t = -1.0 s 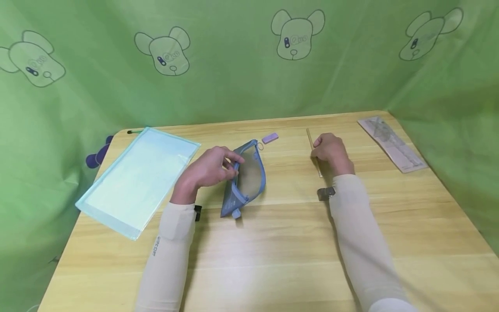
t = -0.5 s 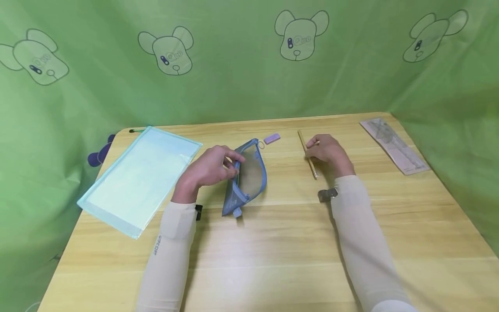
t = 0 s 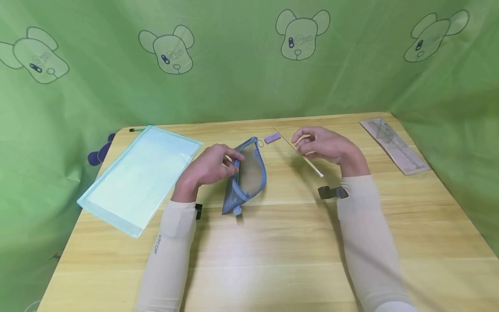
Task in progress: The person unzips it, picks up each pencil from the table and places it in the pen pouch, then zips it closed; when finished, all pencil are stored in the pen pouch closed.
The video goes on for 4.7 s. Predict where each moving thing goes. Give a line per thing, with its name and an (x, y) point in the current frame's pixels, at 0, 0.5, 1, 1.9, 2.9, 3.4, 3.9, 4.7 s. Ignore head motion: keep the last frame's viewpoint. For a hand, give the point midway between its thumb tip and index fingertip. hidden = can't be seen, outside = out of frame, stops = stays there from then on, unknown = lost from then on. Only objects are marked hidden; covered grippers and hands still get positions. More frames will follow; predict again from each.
blue mesh pen pouch: (246, 177) (247, 177) (248, 181) (247, 175) (249, 172) (247, 175) (239, 172) (235, 176)
yellow pencil: (299, 153) (281, 167) (256, 171) (252, 166) hidden hidden hidden hidden
left hand: (250, 166) (252, 166) (259, 165) (255, 153) (254, 152) (250, 160) (241, 158) (259, 156)
right hand: (308, 149) (289, 162) (266, 164) (264, 163) (261, 162) (290, 141) (280, 153) (262, 159)

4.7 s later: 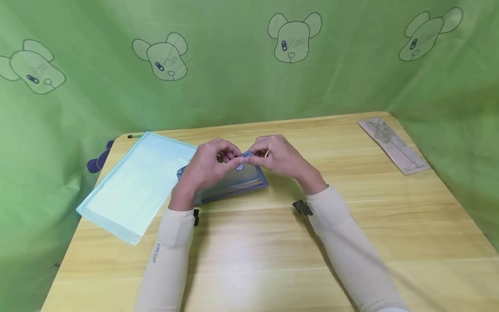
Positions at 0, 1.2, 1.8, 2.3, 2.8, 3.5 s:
blue mesh pen pouch: (230, 180) (222, 178) (233, 174) (245, 170) (246, 169) hidden
left hand: (254, 159) (243, 158) (229, 165) (211, 162) (204, 166) unknown
right hand: (257, 162) (253, 161) (274, 161) (291, 158) (295, 159) unknown

